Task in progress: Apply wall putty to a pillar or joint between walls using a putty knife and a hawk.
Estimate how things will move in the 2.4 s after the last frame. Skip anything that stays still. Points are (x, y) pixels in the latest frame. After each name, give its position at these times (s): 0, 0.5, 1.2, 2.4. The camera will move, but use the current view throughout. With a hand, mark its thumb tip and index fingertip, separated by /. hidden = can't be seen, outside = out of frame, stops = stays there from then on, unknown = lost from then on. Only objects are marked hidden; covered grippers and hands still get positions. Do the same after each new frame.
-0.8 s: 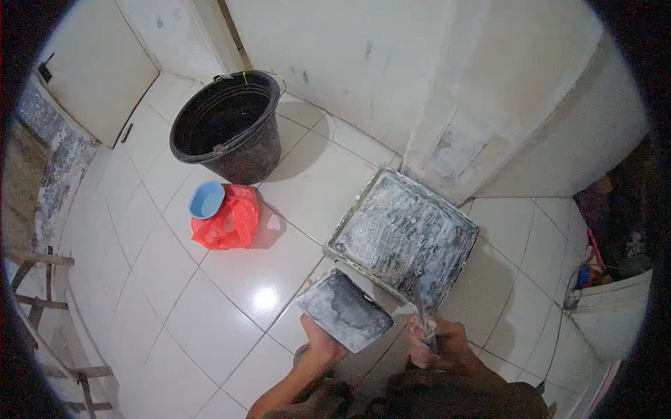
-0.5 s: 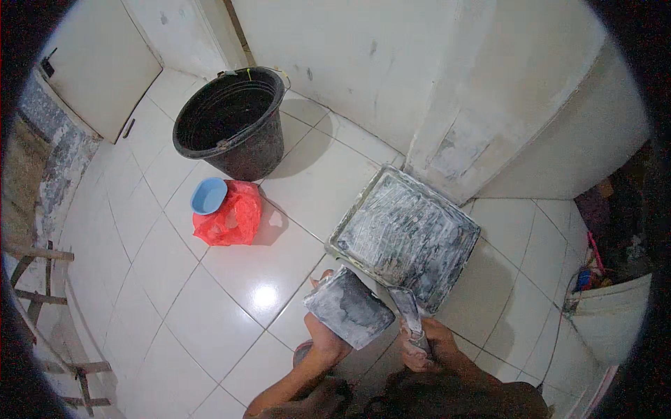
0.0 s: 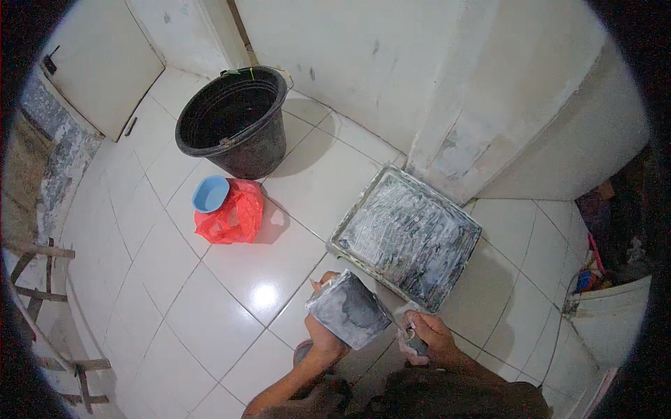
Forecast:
narrow putty knife: (404, 330) (421, 315) (408, 320) (514, 189)
right hand: (414, 322)/(405, 328) (434, 310)/(415, 321) (417, 331)/(420, 318) (515, 206)/(521, 189)

